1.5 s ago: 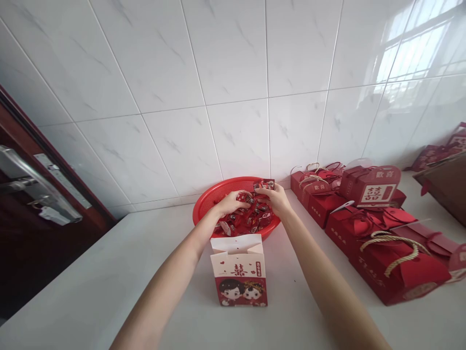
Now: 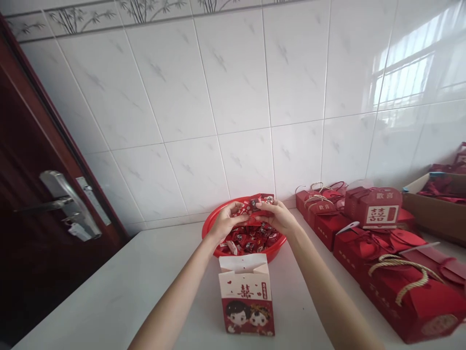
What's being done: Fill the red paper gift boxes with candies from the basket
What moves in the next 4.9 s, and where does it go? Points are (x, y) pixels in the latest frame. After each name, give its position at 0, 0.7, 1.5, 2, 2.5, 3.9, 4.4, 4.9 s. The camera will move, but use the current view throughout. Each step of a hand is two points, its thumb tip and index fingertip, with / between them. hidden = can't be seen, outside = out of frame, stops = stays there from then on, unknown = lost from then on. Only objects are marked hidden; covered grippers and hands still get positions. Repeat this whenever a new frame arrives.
red and cream gift box with cartoon couple: (247, 297) (247, 297) (251, 289) (252, 295) (252, 295) (252, 293) (252, 294) (255, 288)
handful of red wrapped candies: (263, 202) (258, 207) (260, 237) (260, 233) (251, 245) (245, 230) (244, 264) hidden
red patterned candy packet: (242, 208) (230, 224) (243, 256) (239, 255) hidden hidden hidden hidden
left hand: (251, 216)/(246, 208) (233, 233)/(227, 217) (234, 261)/(240, 262) (235, 289)/(246, 261) (236, 289)/(243, 261) (236, 289)/(243, 261) (236, 289)/(246, 261) (240, 285)/(249, 260)
right hand: (256, 205)/(258, 205) (247, 217)/(247, 214) (253, 251)/(246, 243) (249, 248)/(244, 242) (248, 257)/(247, 255) (238, 236)/(248, 238) (241, 258)/(235, 267) (243, 245)/(240, 248)

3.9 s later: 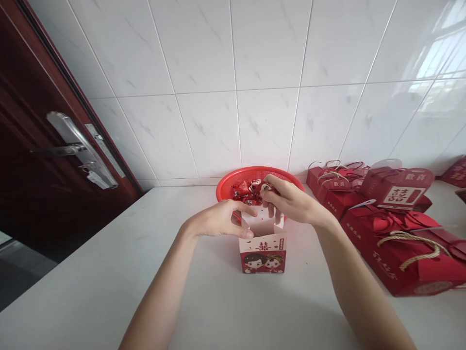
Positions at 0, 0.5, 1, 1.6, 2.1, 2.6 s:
red and cream gift box with cartoon couple: (262, 245) (262, 246) (267, 242) (262, 213) (259, 228) (279, 250)
handful of red wrapped candies: (267, 190) (263, 220) hidden hidden hidden hidden
left hand: (254, 239)/(258, 218) (255, 239)/(261, 218) (257, 236)/(264, 218) (241, 186)/(239, 163) (241, 190)/(246, 186) (263, 209)/(279, 217)
right hand: (260, 195)/(270, 197) (260, 214)/(254, 221) (265, 203)/(260, 206) (268, 200)/(266, 185) (270, 206)/(267, 194) (303, 223)/(296, 224)

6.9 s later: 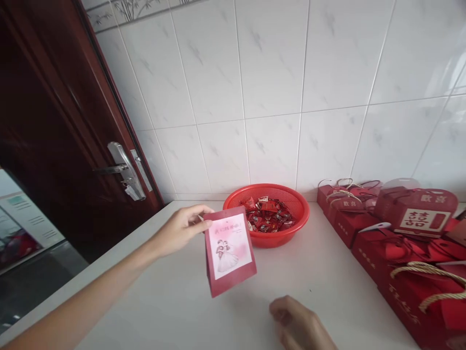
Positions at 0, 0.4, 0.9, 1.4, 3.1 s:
red gift box with pink wedding picture: (229, 250) (263, 263) (269, 256) (268, 254) (243, 267)
left hand: (220, 220)/(218, 222) (246, 230)/(247, 228) (260, 223)/(264, 221) (258, 231)/(261, 231) unknown
right hand: (276, 321)/(273, 312) (284, 296)/(278, 278) (283, 276)/(280, 264) (278, 274)/(281, 261) (255, 286)/(258, 263)

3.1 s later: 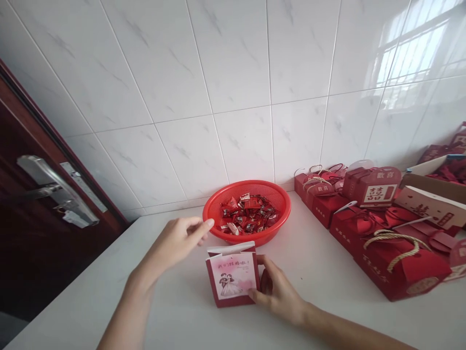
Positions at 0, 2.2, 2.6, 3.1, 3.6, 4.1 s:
handful of red wrapped candies: hidden hidden hidden (254, 225) (249, 210) (249, 203)
right hand: (249, 293)/(249, 267) (246, 301)/(246, 267) (245, 302)/(246, 270) (246, 299)/(247, 269) (255, 283)/(253, 260) (255, 211)/(251, 202)

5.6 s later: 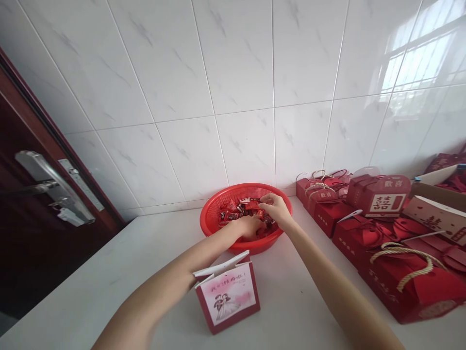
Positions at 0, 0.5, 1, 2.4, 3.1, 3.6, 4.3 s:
left hand: (255, 237)/(259, 238) (258, 236)/(262, 237) (258, 238)/(263, 236) (246, 203)/(249, 204) (258, 237)/(260, 233) (257, 204)/(258, 204) unknown
right hand: (260, 205)/(260, 203) (261, 206)/(261, 204) (261, 206)/(261, 204) (253, 215)/(254, 210) (259, 210)/(258, 205) (256, 207)/(261, 209) (260, 204)/(266, 204)

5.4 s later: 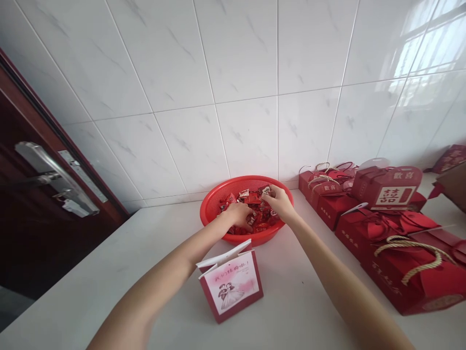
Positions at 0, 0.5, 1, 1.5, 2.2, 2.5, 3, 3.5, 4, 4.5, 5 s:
red and gold wrapped candy: hidden hidden hidden hidden hidden hidden hidden hidden hidden (241, 227) (241, 201)
left hand: (252, 231)/(249, 224) (246, 209)/(254, 205) (242, 197)/(247, 199) (232, 222)/(231, 222) (230, 217)/(239, 214) (228, 228)/(236, 225) (234, 216)/(241, 214) (240, 234)/(240, 232) (242, 234)/(234, 229) (233, 237)/(236, 235) (245, 208)/(248, 195)
right hand: (262, 196)/(268, 197) (263, 191)/(269, 193) (253, 185)/(254, 189) (259, 195)/(267, 196) (258, 197)/(259, 196) (257, 198)/(259, 197) (255, 198)/(259, 198) (253, 200)/(258, 199) (252, 200)/(258, 199) (251, 201)/(258, 199) (254, 197)/(257, 197)

